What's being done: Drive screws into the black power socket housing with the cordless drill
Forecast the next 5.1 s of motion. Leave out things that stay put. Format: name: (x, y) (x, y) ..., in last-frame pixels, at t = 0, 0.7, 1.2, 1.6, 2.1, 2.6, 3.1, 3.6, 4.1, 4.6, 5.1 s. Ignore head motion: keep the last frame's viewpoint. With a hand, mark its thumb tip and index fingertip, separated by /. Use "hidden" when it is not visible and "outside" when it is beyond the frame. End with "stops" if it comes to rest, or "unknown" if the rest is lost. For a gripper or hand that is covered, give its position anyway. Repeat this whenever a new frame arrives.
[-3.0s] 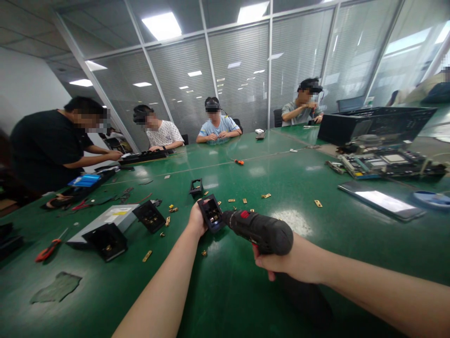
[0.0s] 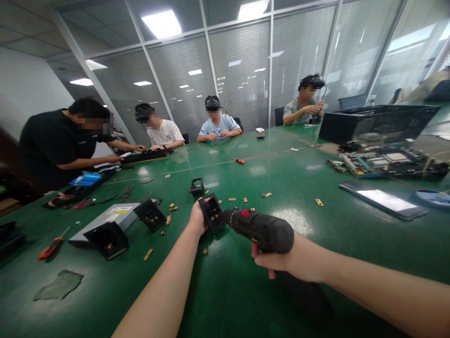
right hand: (259, 263)/(256, 255) (258, 266)/(259, 259) (258, 266)/(249, 251) (258, 266)/(242, 238) (254, 279)/(245, 215) (255, 274)/(243, 215) (255, 276)/(246, 210) (251, 277)/(243, 212) (254, 271)/(243, 212) stops

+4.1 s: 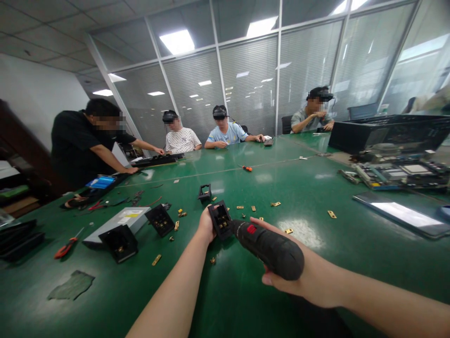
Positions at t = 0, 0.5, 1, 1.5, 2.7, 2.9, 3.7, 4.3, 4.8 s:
right hand: (267, 284)/(254, 221) (268, 281)/(256, 220) (267, 283)/(255, 220) (267, 283)/(255, 219) (267, 283)/(254, 219) (268, 287)/(254, 220) (271, 287)/(251, 231) (271, 290)/(251, 225) (271, 294)/(254, 221)

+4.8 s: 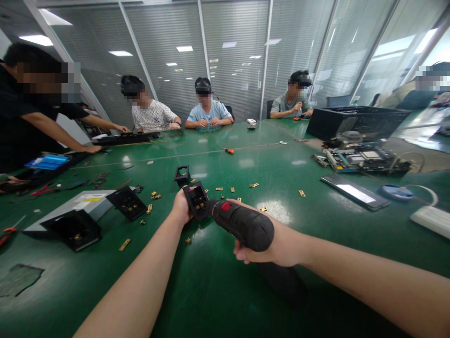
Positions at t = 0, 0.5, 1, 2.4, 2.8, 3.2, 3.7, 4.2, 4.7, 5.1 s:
right hand: (241, 268)/(229, 202) (237, 269)/(228, 202) (238, 265)/(227, 203) (241, 274)/(229, 242) (245, 273)/(235, 250) (242, 274)/(234, 251) (243, 273)/(234, 249) (246, 271)/(235, 247) (244, 275)/(233, 250) (245, 274)/(236, 251)

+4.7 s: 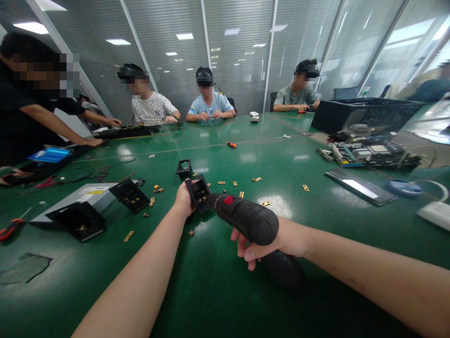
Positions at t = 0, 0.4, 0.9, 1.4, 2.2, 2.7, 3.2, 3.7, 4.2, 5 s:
black and red cordless drill: (252, 223) (251, 222) (251, 222) (251, 223) (247, 224) (248, 222) (252, 216) (252, 213) (253, 215) (252, 218)
right hand: (247, 266)/(235, 242) (247, 266)/(239, 243) (247, 266)/(238, 243) (246, 266)/(237, 243) (247, 269)/(242, 245) (246, 265)/(240, 243) (247, 260)/(241, 240) (248, 256)/(245, 240) (249, 257)/(239, 243) (249, 257)/(239, 242)

